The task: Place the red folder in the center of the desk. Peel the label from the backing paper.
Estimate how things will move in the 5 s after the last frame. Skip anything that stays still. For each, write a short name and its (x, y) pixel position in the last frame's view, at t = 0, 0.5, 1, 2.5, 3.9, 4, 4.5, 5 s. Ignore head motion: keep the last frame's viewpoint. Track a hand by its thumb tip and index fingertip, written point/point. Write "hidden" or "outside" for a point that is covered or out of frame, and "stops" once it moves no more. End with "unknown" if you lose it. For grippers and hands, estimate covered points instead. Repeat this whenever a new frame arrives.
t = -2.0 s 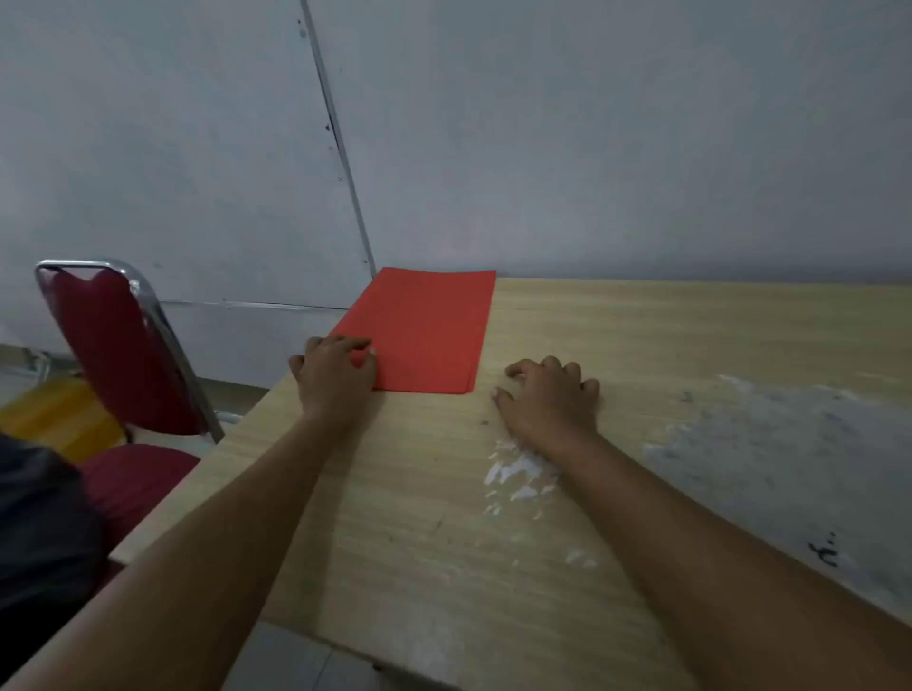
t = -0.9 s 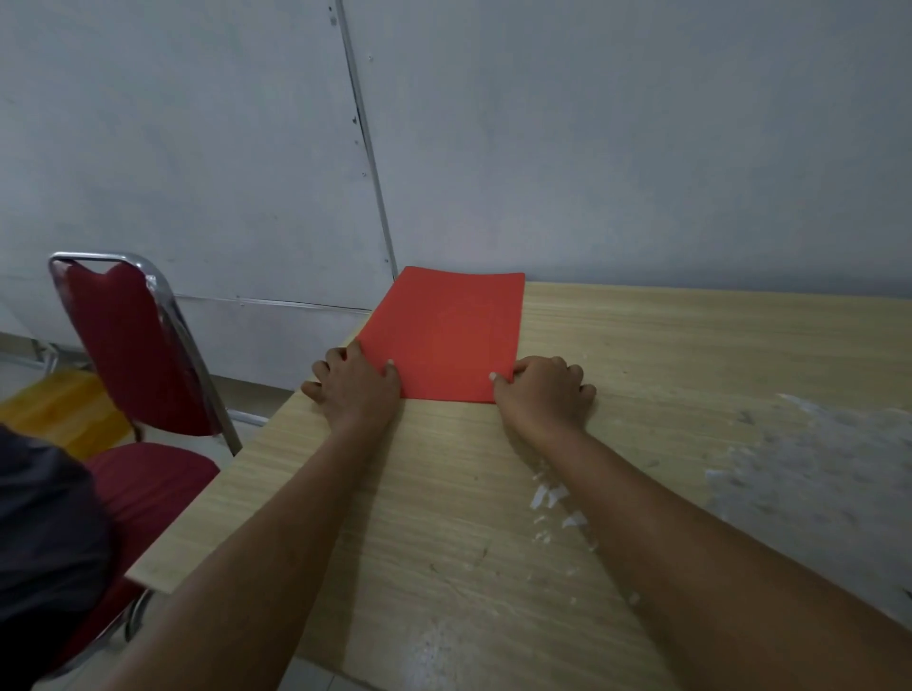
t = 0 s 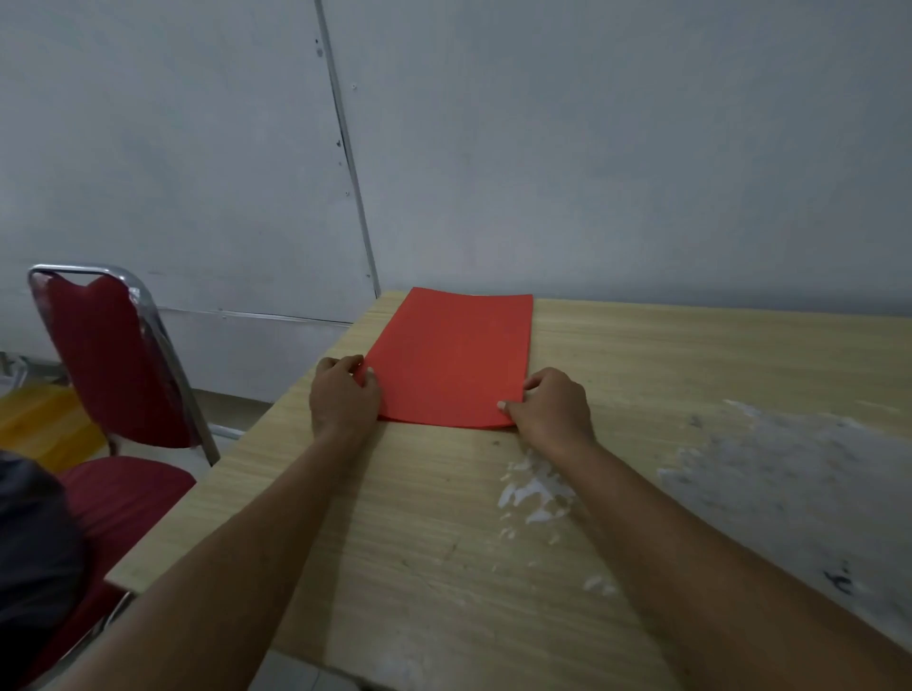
red folder: (456, 356) (520, 369) (576, 388) (571, 391) (536, 399) stops
left hand: (369, 368)/(356, 356) (438, 390)/(428, 377) (497, 408)/(482, 398) (595, 455)/(591, 427) outside outside outside outside
right hand: (503, 401)/(525, 389) (593, 428)/(617, 415) (672, 463)/(699, 450) (675, 489)/(682, 445) outside outside outside outside

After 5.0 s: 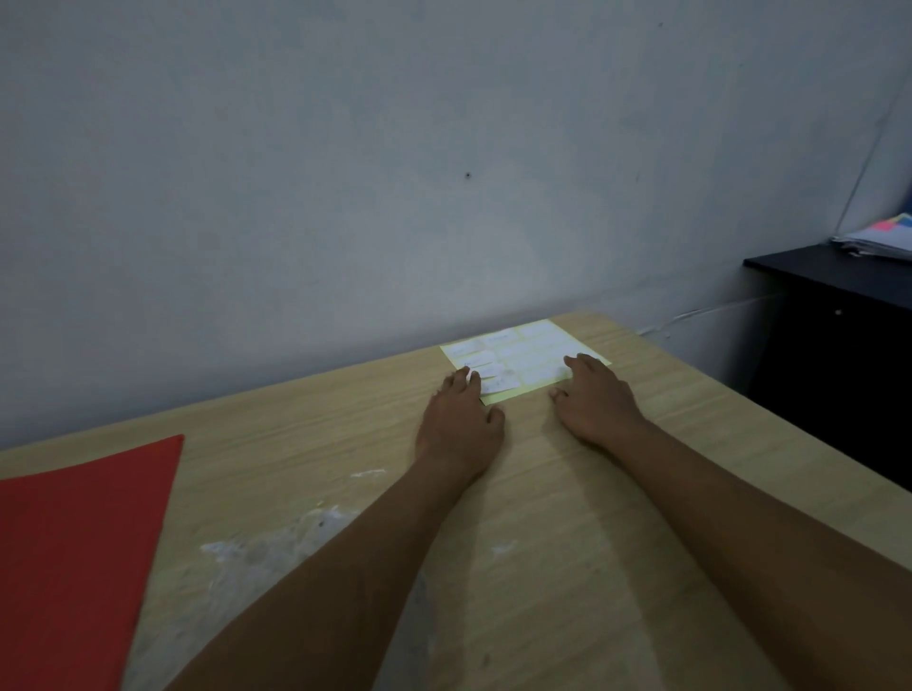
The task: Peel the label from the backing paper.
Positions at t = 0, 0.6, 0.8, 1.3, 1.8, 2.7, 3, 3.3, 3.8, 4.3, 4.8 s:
yellow backing sheet with white labels: (523, 358) (506, 372) (482, 391) (395, 458) (341, 508) (334, 524) (329, 528) (329, 528) (329, 528) (329, 528) (334, 517)
left hand: (494, 408)/(472, 372) (474, 421)/(457, 388) (440, 446)/(427, 412) (317, 519)/(319, 497) (238, 583)/(245, 590) (239, 584)/(247, 580) (238, 585)/(245, 576) (236, 586)/(234, 563) (238, 594)/(240, 593) (260, 540)/(249, 507) (296, 524)/(284, 472)
right hand: (556, 390)/(570, 358) (542, 402)/(548, 375) (516, 427)/(525, 394) (425, 519)/(443, 468) (373, 582)/(396, 516) (362, 606)/(393, 535) (361, 606)/(392, 535) (362, 606)/(393, 536) (359, 602)/(392, 534) (351, 529)/(364, 488) (334, 474)/(359, 439)

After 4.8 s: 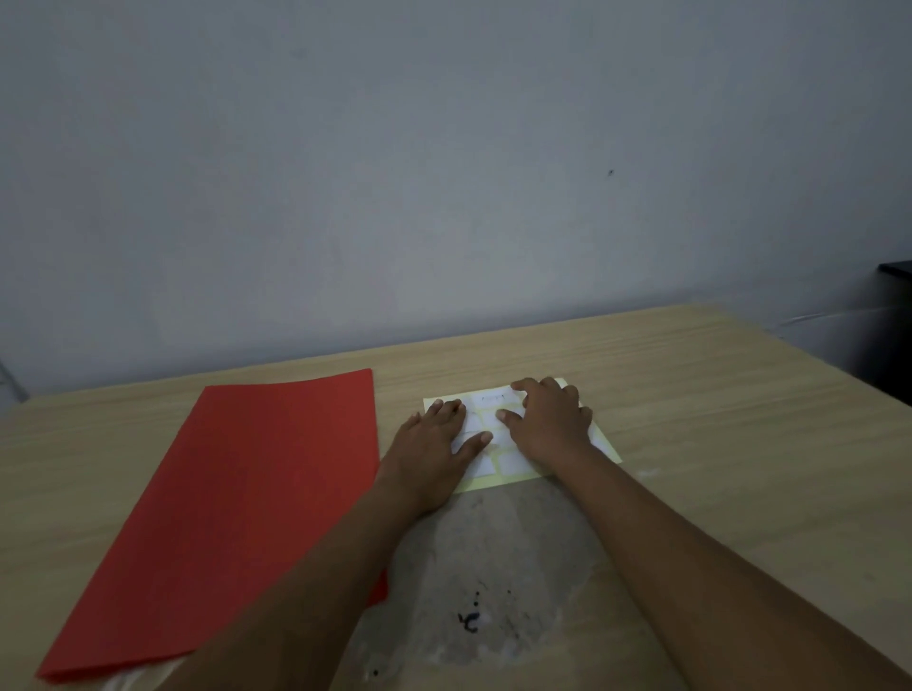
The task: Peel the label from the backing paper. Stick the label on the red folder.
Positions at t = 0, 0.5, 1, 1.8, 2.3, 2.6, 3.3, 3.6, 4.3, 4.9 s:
white handwritten label: (494, 398) (494, 397) (495, 394) (465, 344) (358, 365) (340, 371) (336, 381) stops
left hand: (482, 436)/(461, 402) (485, 433)/(462, 401) (483, 432)/(462, 402) (429, 370)/(437, 368) (332, 349)/(324, 356) (324, 379)/(313, 368) (316, 390)/(313, 381) (317, 390)/(314, 383) (318, 393)/(317, 384) (314, 387)/(322, 383)
right hand: (501, 408)/(515, 385) (507, 396)/(513, 389) (518, 387)/(517, 390) (488, 341)/(486, 343) (377, 355)/(374, 357) (360, 362)/(358, 363) (353, 373)/(358, 368) (353, 374)/(360, 369) (357, 375)/(359, 371) (361, 379)/(356, 378)

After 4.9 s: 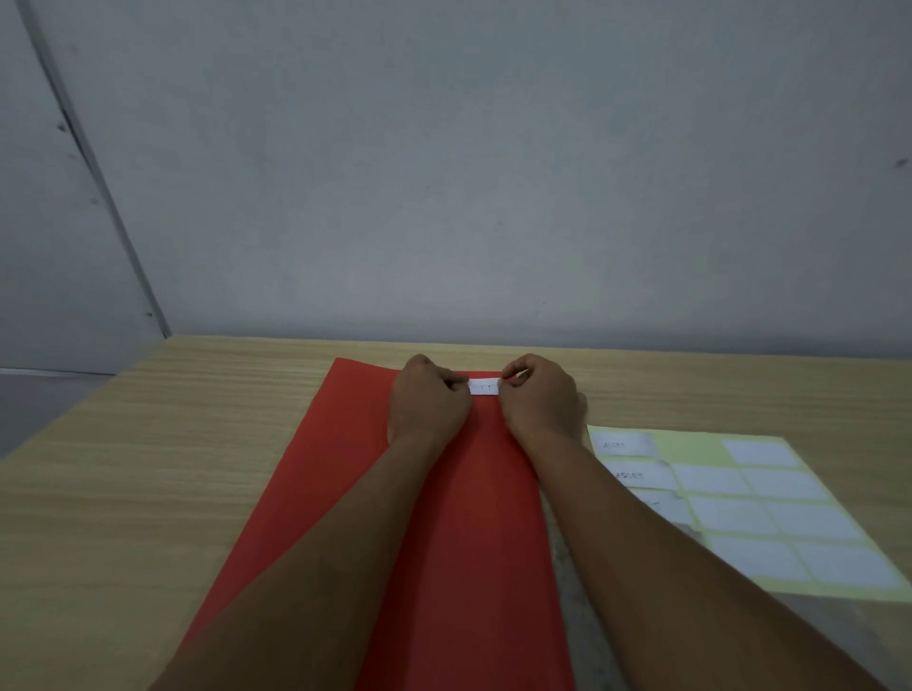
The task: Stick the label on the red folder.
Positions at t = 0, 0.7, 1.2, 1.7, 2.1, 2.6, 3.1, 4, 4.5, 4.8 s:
left hand: (454, 382)/(461, 379) (458, 379)/(458, 378) (441, 392)/(463, 385) (445, 392)/(463, 387) (441, 384)/(443, 383) (449, 373)/(439, 385) stops
right hand: (509, 384)/(502, 381) (497, 376)/(512, 387) (496, 380)/(504, 390) (490, 381)/(499, 391) (512, 373)/(530, 387) (496, 384)/(494, 383) (493, 382)/(494, 384) (510, 378)/(522, 388) (497, 385)/(493, 385) (506, 381)/(510, 382)

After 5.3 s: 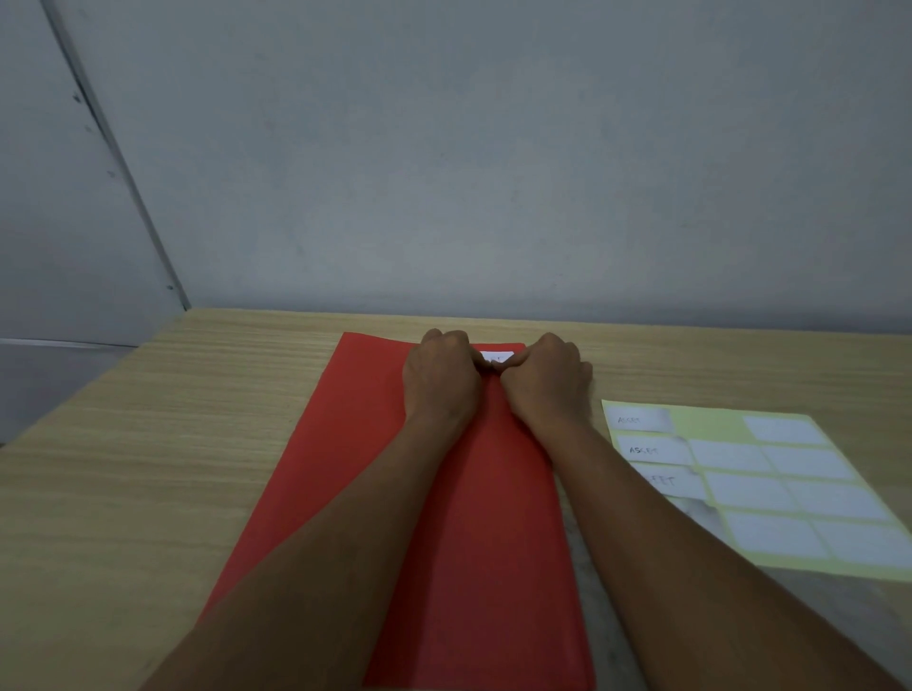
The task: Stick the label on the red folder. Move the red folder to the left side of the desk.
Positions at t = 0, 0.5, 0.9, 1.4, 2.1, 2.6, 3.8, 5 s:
red folder: (418, 482) (418, 482) (418, 482) (421, 474) (391, 469) (298, 436) (255, 399) (258, 394)
white handwritten label: (493, 358) (313, 315) stops
left hand: (463, 361)/(477, 362) (461, 368)/(478, 362) (422, 392)/(430, 378) (329, 472)/(311, 457) (276, 488)/(263, 465) (169, 443)/(155, 413) (106, 397)/(97, 375) (129, 392)/(114, 366)
right hand: (509, 365)/(508, 365) (525, 374)/(522, 380) (516, 406)/(546, 401) (495, 493)/(557, 487) (495, 500)/(517, 484) (351, 460)/(390, 436) (273, 407)/(306, 396) (276, 416)/(283, 398)

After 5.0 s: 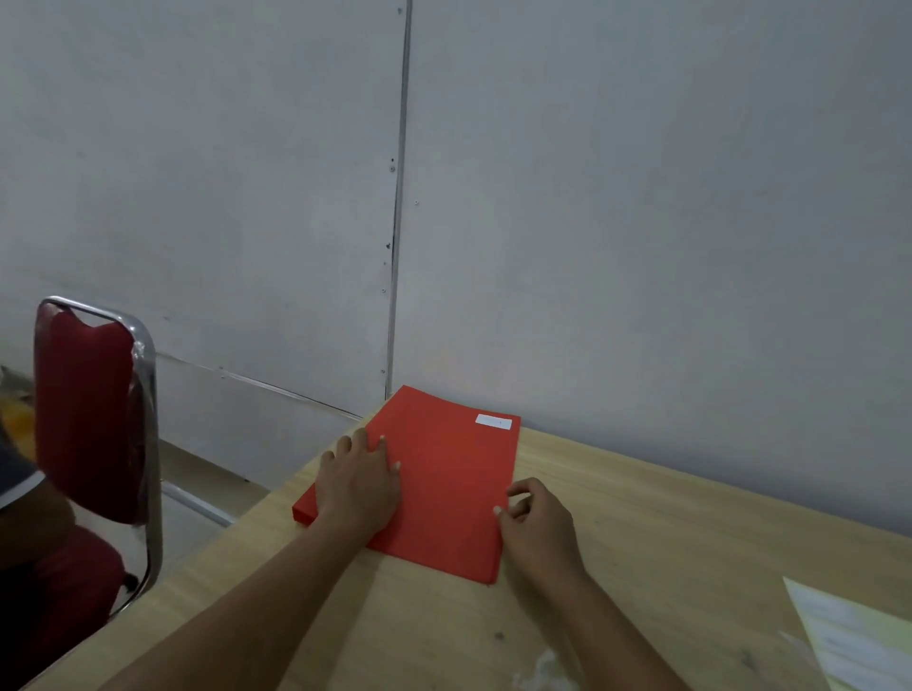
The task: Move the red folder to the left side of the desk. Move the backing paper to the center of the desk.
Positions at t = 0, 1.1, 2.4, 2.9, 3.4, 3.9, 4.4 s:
red folder: (433, 476) (407, 447) stops
yellow backing sheet with white labels: (861, 643) (861, 643) (810, 617) (826, 600) (859, 581) (877, 564) (880, 564)
left hand: (397, 459)/(381, 434) (621, 673)/(590, 607) outside outside outside outside outside
right hand: (498, 509)/(505, 495) outside/(640, 642) outside outside outside outside outside

